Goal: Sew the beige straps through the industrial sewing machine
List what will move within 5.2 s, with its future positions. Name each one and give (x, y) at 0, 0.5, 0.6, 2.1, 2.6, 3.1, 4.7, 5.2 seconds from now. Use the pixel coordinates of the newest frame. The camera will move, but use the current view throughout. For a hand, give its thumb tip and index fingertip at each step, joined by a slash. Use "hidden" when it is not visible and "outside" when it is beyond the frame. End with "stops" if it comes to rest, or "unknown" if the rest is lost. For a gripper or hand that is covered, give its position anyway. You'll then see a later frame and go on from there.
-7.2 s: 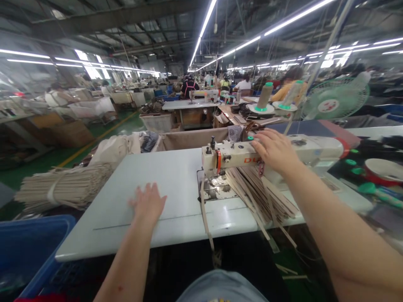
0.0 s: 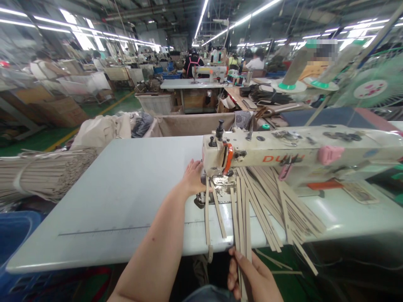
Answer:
short beige strap: (218, 208) (215, 191) (214, 190) hidden hidden hidden hidden hidden
short beige strap: hidden hidden hidden hidden (225, 235) (224, 231) (218, 211) (214, 195)
right hand: (234, 246)/(228, 253) (236, 258)/(228, 262) (236, 257)/(227, 260) unknown

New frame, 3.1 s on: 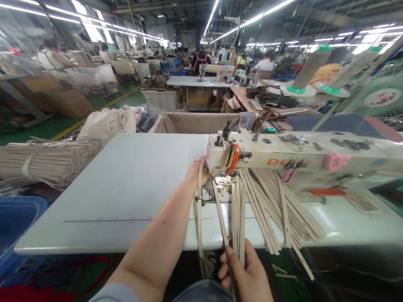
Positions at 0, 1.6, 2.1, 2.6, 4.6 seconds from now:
short beige strap: (224, 230) (218, 210) (215, 194) hidden hidden
right hand: (225, 241)/(227, 242) (234, 251)/(229, 254) (232, 260)/(231, 259) (235, 259)/(232, 260) (226, 249)/(223, 259)

